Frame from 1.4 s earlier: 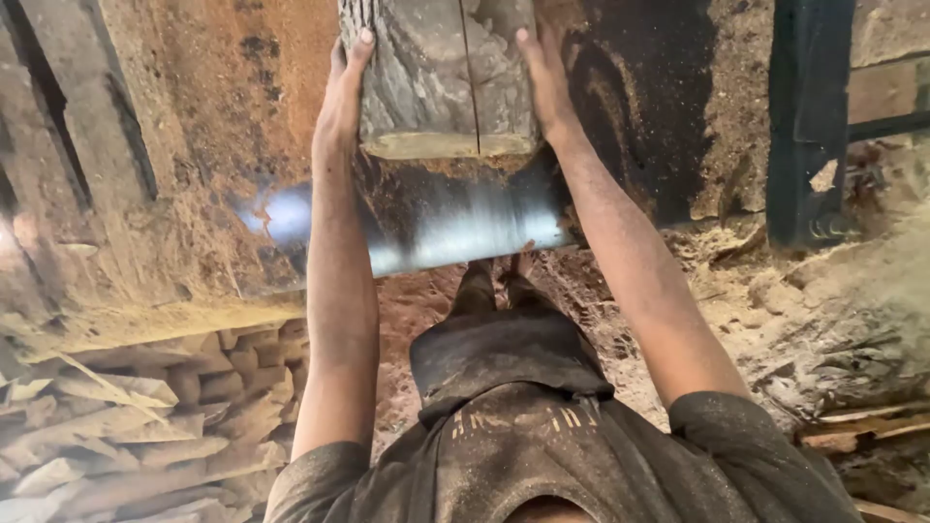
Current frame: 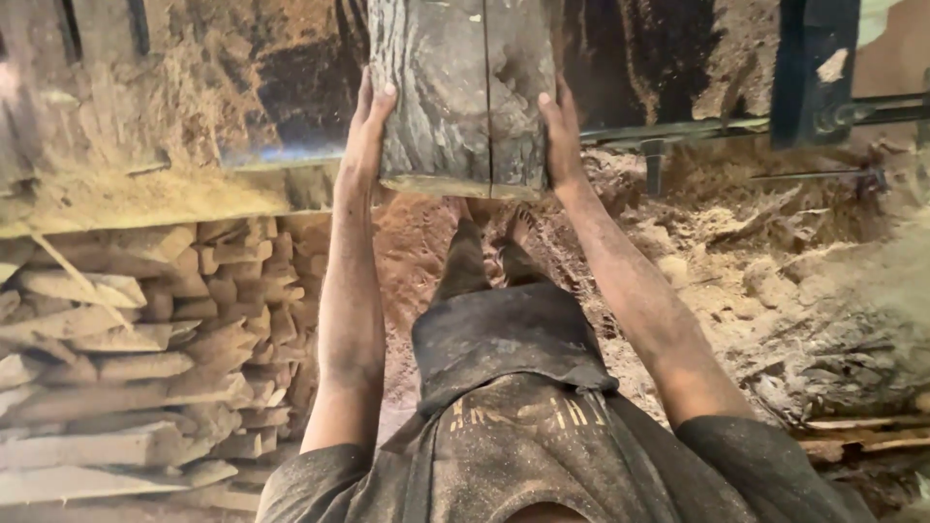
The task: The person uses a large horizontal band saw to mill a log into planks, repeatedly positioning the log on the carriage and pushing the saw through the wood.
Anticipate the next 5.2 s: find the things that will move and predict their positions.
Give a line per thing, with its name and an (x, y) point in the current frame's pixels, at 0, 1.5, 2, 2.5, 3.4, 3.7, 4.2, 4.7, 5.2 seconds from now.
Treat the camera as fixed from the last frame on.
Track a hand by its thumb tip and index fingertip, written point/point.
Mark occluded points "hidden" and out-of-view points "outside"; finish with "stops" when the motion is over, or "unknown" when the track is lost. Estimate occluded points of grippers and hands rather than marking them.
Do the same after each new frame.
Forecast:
grey bark-covered log: (430, 94) (478, 132) (411, 40) hidden hidden hidden hidden hidden hidden
thick wood slab with bark edge: (520, 94) (593, 119) (579, 127) (567, 143) (475, 157) (487, 151) (451, 179) (395, 243) (431, 255)
left hand: (390, 86)/(368, 59) (556, 273)/(562, 245) (487, 176)/(468, 117) outside (455, 240)/(469, 233) (470, 241)/(478, 238) (408, 253)/(444, 241) (417, 327)/(447, 302) (433, 344)/(457, 318)
right hand: (543, 96)/(555, 70) (650, 172)/(628, 156) (682, 242)/(649, 224) (645, 238)/(602, 223) (538, 222)/(524, 208) (533, 230)/(524, 213) (460, 265)/(467, 236) (405, 334)/(406, 232) (435, 354)/(446, 249)

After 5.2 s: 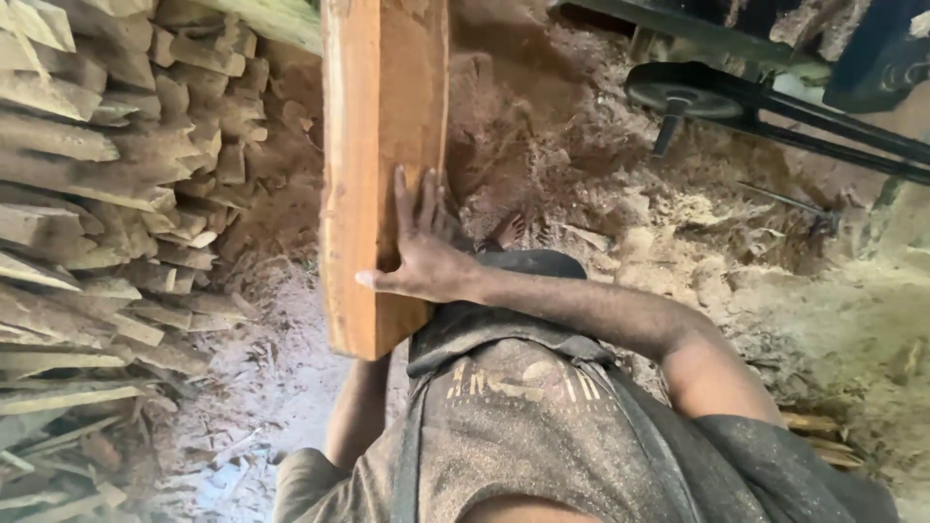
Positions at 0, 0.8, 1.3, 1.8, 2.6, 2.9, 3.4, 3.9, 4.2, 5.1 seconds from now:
thick wood slab with bark edge: (382, 174) (355, 204) (325, 145) (311, 113) (302, 80) (291, 70) (302, 63) (308, 57) (314, 60) outside
left hand: (351, 275)/(386, 255) (309, 322)/(335, 297) (271, 274)/(311, 261) (277, 275)/(282, 255) (287, 257)/(286, 245) (308, 250)/(308, 238) (309, 245)/(308, 234) (310, 237)/(308, 225) (309, 237)/(305, 225) (238, 210)/(244, 200)
right hand: (356, 286)/(405, 170) (374, 256)/(370, 192) (347, 214)/(355, 150) (357, 211)/(355, 154) outside outside outside outside outside (713, 61)/(696, 69)

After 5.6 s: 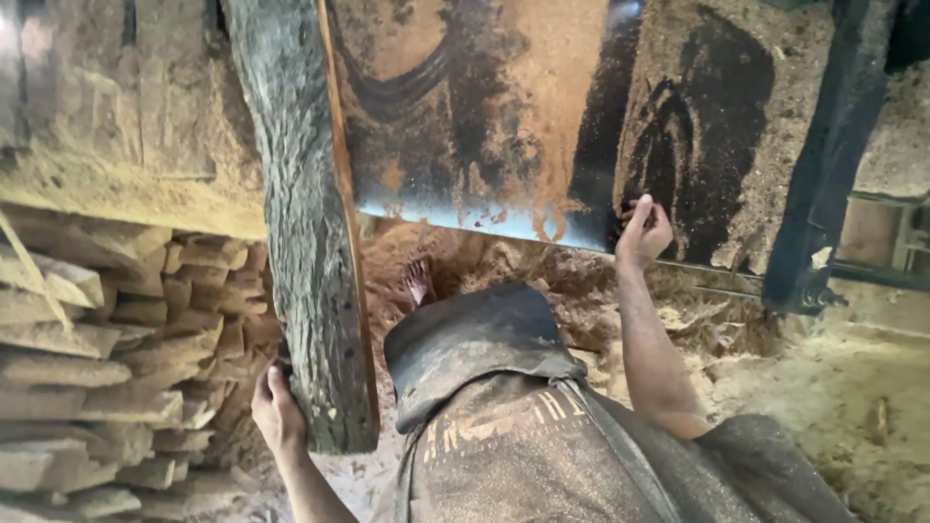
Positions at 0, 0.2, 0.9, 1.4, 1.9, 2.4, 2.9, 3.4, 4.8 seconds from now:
thick wood slab with bark edge: (310, 225) (313, 230) (293, 164) (296, 87) (269, 43) stops
left hand: (271, 369)/(277, 364) (285, 384)/(268, 388) (206, 347)/(209, 328) (226, 174)/(213, 166) (459, 222)/(439, 173) (465, 206)/(446, 164) (466, 200)/(449, 160) (468, 199)/(452, 156) (470, 153)/(454, 119)
right hand: (648, 197)/(633, 205) (649, 194)/(633, 203) (628, 212)/(624, 222) (618, 209)/(618, 218) (604, 201)/(604, 200) (624, 190)/(622, 192) (629, 190)/(630, 194) (631, 191)/(628, 194) (623, 199)/(626, 204)

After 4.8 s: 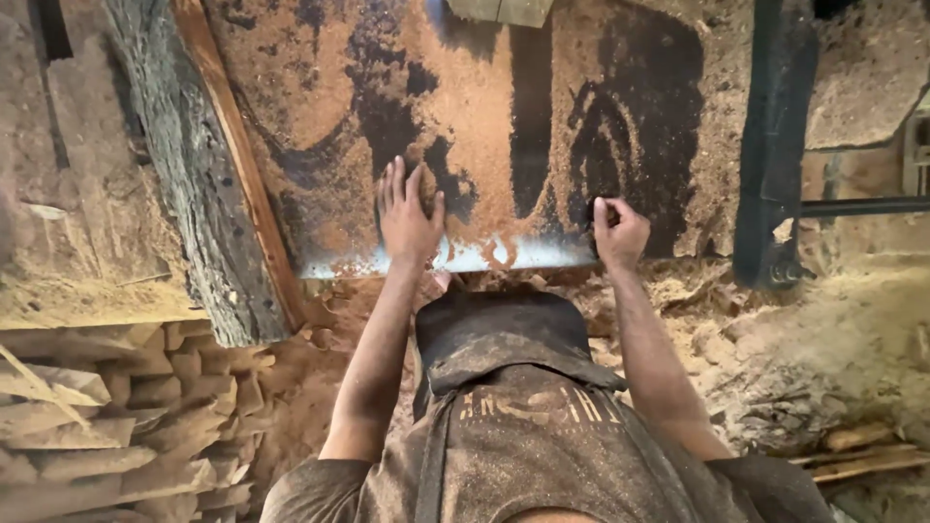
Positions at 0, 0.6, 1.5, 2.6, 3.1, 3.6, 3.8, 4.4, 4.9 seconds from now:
grey bark-covered log: (482, 9) (482, 9) outside (460, 37) (445, 88) (419, 153) (419, 172) (413, 206) (415, 220)
orange sawn plank: (523, 12) (523, 12) (517, 7) (507, 46) (495, 99) (473, 160) (472, 178) (466, 206) (466, 215)
left hand: (438, 194)/(414, 166) (435, 170)/(416, 143) outside (442, 37)/(413, 30) (432, 95)/(403, 78) (409, 173)/(389, 151) (409, 190)/(391, 165) (411, 211)/(385, 189) (416, 221)/(393, 198)
right hand: (597, 199)/(603, 202) (571, 179)/(573, 182) outside (511, 34)/(520, 7) (500, 84)/(505, 58) (482, 161)/(488, 129) (480, 181)/(489, 147) (477, 198)/(495, 165) (485, 209)/(501, 178)

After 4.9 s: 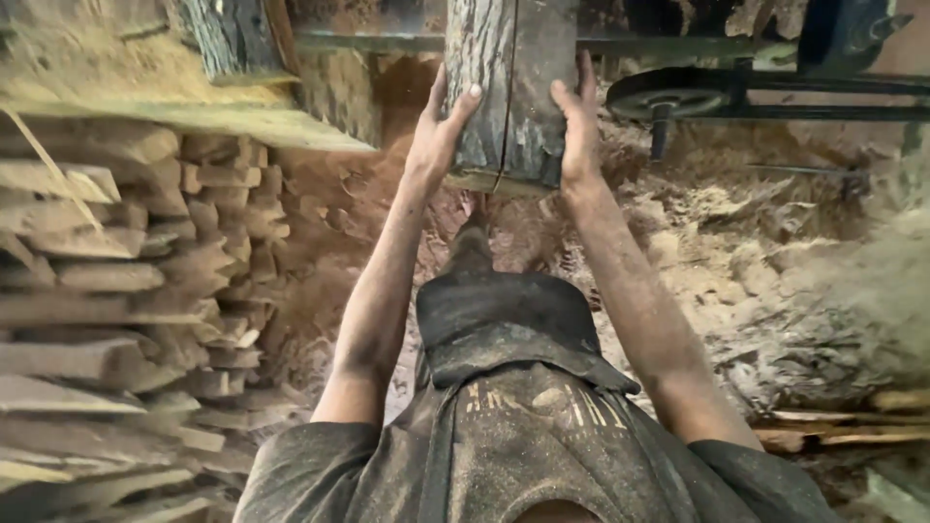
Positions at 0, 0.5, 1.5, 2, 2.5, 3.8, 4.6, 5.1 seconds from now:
grey bark-covered log: (478, 90) (472, 113) outside hidden hidden hidden hidden hidden
orange sawn plank: (542, 90) (534, 108) (580, 93) (606, 176) (609, 239) (629, 94) (510, 107) (387, 3)
left hand: (475, 94)/(443, 63) (475, 207)/(442, 167) outside (508, 170)/(501, 148) unknown
right hand: (562, 88)/(583, 49) (571, 172)/(559, 143) (604, 266)/(678, 198) (696, 273)/(684, 268) (683, 309)/(672, 293) (697, 281)/(682, 272) (639, 185)/(628, 163) outside

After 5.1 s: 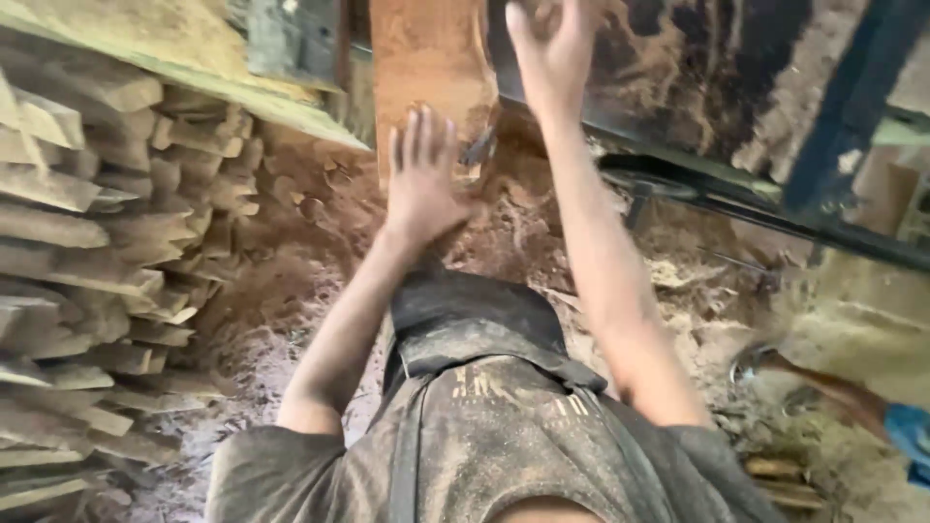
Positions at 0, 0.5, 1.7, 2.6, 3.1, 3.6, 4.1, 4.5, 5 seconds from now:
orange sawn plank: (433, 90) (445, 56) (367, 6) (380, 68) (365, 12) outside stops
left hand: (474, 207)/(444, 122) (470, 166)/(459, 106) (457, 98)/(480, 64) (421, 105)/(379, 56) (408, 80)/(390, 38) (512, 152)/(504, 115) (476, 116)/(473, 78) (468, 104)/(467, 78) (457, 91)/(457, 71)
right hand: (511, 22)/(547, 1) outside (552, 284)/(552, 268) (600, 207)/(616, 189) (607, 194)/(616, 181) (600, 206)/(610, 190) (611, 175)/(623, 162) (620, 170)/(630, 158) (629, 138)/(639, 125)

